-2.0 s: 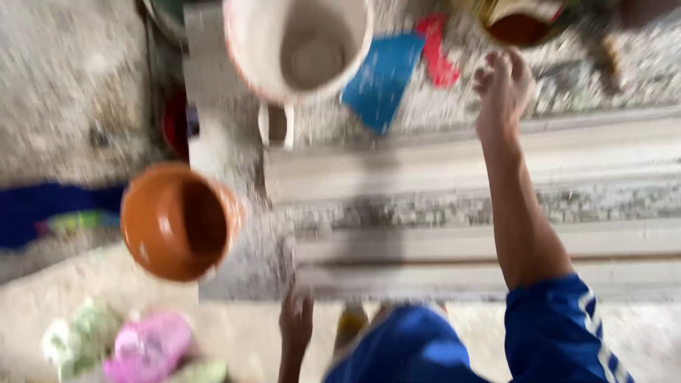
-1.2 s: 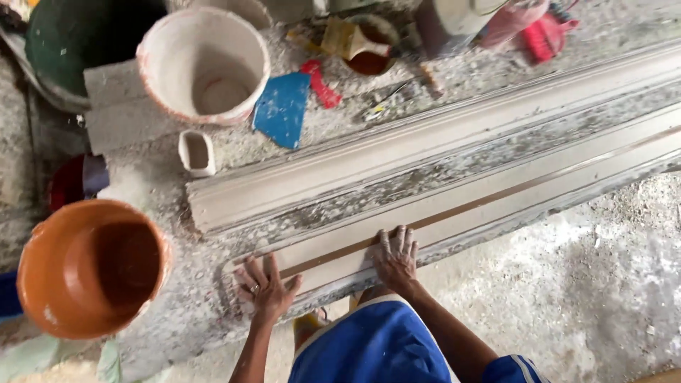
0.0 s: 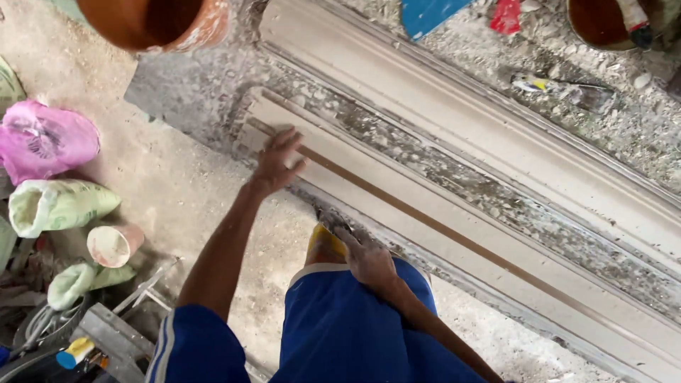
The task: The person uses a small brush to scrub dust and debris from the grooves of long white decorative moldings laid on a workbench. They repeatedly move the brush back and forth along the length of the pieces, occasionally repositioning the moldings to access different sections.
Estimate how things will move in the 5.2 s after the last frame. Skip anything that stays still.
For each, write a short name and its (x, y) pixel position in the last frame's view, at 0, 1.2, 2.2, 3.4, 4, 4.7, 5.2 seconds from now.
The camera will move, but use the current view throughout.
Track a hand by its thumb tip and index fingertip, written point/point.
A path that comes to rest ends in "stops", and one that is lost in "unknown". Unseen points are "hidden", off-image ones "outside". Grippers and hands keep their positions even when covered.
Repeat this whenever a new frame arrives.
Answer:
small metal scraper: (334, 222) (264, 170) (244, 153) (268, 168) (241, 166) (247, 178) (240, 143)
long white molding with brown stripe: (458, 236) (350, 214) (370, 219) (344, 180) (371, 214) (371, 214) (385, 209)
left hand: (307, 161)/(301, 133) (236, 137)/(244, 126) (250, 121)/(255, 117) (251, 152)/(256, 155) (219, 133)/(218, 132) (235, 144)/(236, 146) (274, 149)/(269, 150)
right hand: (346, 246)/(336, 229) (286, 196)/(274, 175) (254, 175)/(242, 156) (288, 196)/(278, 174) (246, 186)/(252, 173) (243, 192)/(250, 176) (223, 151)/(239, 141)

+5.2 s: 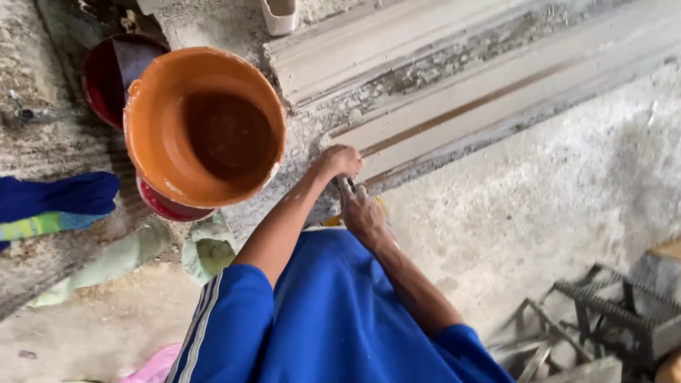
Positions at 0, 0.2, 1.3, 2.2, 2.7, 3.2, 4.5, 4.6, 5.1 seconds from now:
small metal scraper: (345, 185) (347, 192) (340, 181) (332, 163) (337, 159) (334, 175) (330, 166) (324, 196) (317, 208)
long white molding with brown stripe: (500, 94) (501, 88) (492, 91) (485, 99) (485, 97) (499, 96) (500, 90) (498, 91) (447, 104)
left hand: (358, 170)/(351, 177) (364, 168)/(358, 169) (342, 143)/(335, 150) (343, 148)/(335, 149) (345, 148)/(340, 147) (342, 148)/(337, 148) (339, 142)/(335, 150) (333, 142)/(329, 152) (317, 158)/(308, 168)
right hand: (342, 203)/(341, 186) (343, 205)/(340, 184) (339, 197)/(337, 176) (336, 183)/(328, 163) (337, 179)/(331, 160) (339, 187)/(331, 167) (327, 184)/(322, 168) (326, 210)/(321, 190) (331, 212)/(330, 206)

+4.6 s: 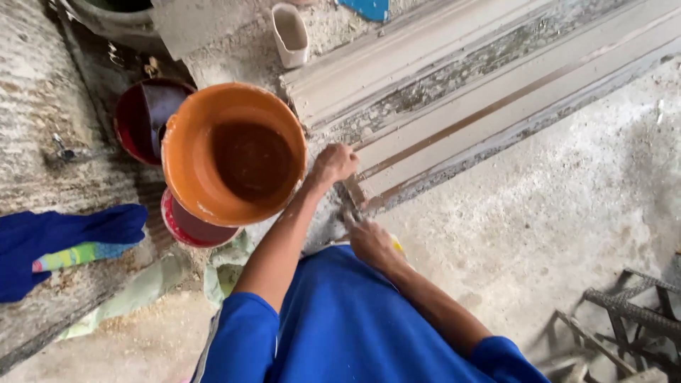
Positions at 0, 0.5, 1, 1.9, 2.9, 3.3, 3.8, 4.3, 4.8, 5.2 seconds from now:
small metal scraper: (348, 209) (341, 221) (436, 176) (602, 91) outside outside outside outside outside outside
long white molding with brown stripe: (511, 98) (460, 114) (460, 114) (570, 45) (646, 5) outside outside outside outside outside
left hand: (353, 157)/(349, 166) (339, 172)/(331, 182) (356, 166)/(350, 150) (567, 73)/(553, 45) (625, 17)/outside outside outside outside outside outside
right hand: (351, 222)/(344, 203) (355, 224)/(353, 218) (448, 173)/(434, 175) (615, 86)/(592, 92) outside outside outside outside outside outside

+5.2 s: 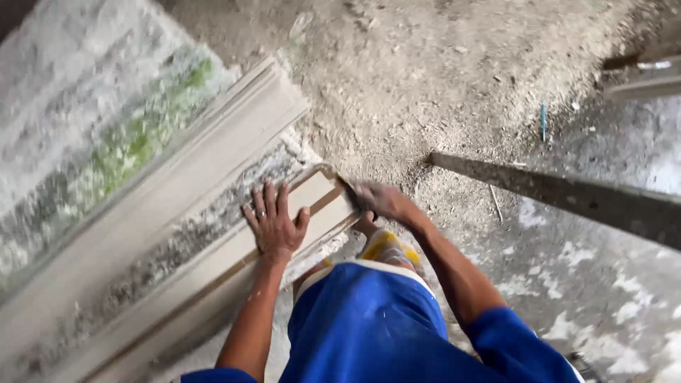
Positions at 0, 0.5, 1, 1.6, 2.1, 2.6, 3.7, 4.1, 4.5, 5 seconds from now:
small metal scraper: (349, 188) (337, 163) (364, 224) (366, 228) (336, 205) (367, 225) (268, 200) (287, 194) (308, 187) (263, 226)
long white molding with brown stripe: (208, 289) (194, 300) (209, 293) (211, 291) (206, 292) (211, 292) (184, 308) (212, 294) (226, 281) (215, 295)
left hand: (307, 207)/(284, 184) (307, 210)/(283, 183) (303, 209)/(283, 183) (305, 206)/(286, 182) (303, 209)/(286, 183) (304, 208)/(287, 183) (203, 277)/(180, 299) (197, 273)/(177, 298) (195, 278)/(179, 297) (196, 288)/(178, 303)
right hand: (354, 190)/(352, 190) (333, 169)/(335, 170) (362, 236)/(359, 212) (361, 241)/(362, 222) (333, 213)/(337, 198) (363, 245)/(367, 226) (280, 211)/(272, 200) (301, 194)/(290, 199) (316, 191)/(291, 185) (269, 230)/(247, 228)

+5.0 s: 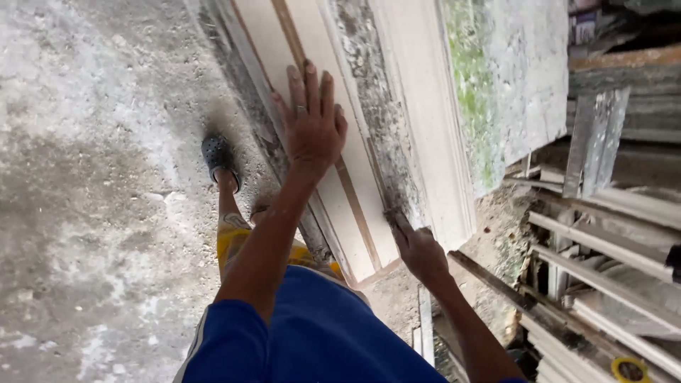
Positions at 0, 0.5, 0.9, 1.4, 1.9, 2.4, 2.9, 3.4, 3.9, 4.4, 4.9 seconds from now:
small metal scraper: (397, 221) (376, 168) (318, 20) outside outside outside outside outside outside hidden hidden
long white molding with brown stripe: (319, 122) (314, 99) (303, 71) (288, 31) outside outside outside outside outside outside hidden
left hand: (337, 104)/(326, 71) (330, 105)/(321, 72) (310, 67)/(294, 25) outside outside outside outside outside outside outside unknown
right hand: (392, 226)/(394, 199) (367, 174)/(373, 160) (316, 51)/(319, 35) outside outside outside outside outside outside unknown

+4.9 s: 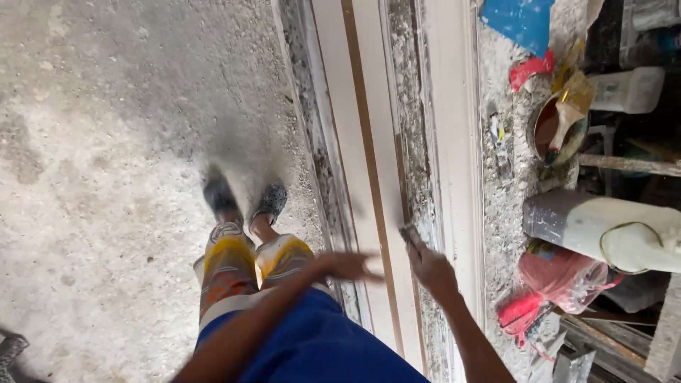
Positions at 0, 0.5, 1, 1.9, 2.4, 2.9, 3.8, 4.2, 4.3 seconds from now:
small metal scraper: (411, 236) (404, 155) (387, 40) outside outside outside (417, 373) (427, 378) (424, 382)
long white molding with brown stripe: (375, 186) (363, 115) (357, 88) (356, 81) (358, 90) (360, 71) (311, 255) stops
left hand: (393, 278)/(378, 255) (361, 75)/(338, 1) (355, 74)/(340, 1) (359, 82)/(339, 9) (357, 90)/(337, 17) (360, 78)/(337, 8) (347, 244)/(341, 208) (356, 331)/(356, 302) (349, 336)/(348, 310)
right hand: (404, 240)/(409, 230) (400, 153)/(401, 141) (383, 42)/(391, 49) outside outside outside outside outside/(423, 381) outside

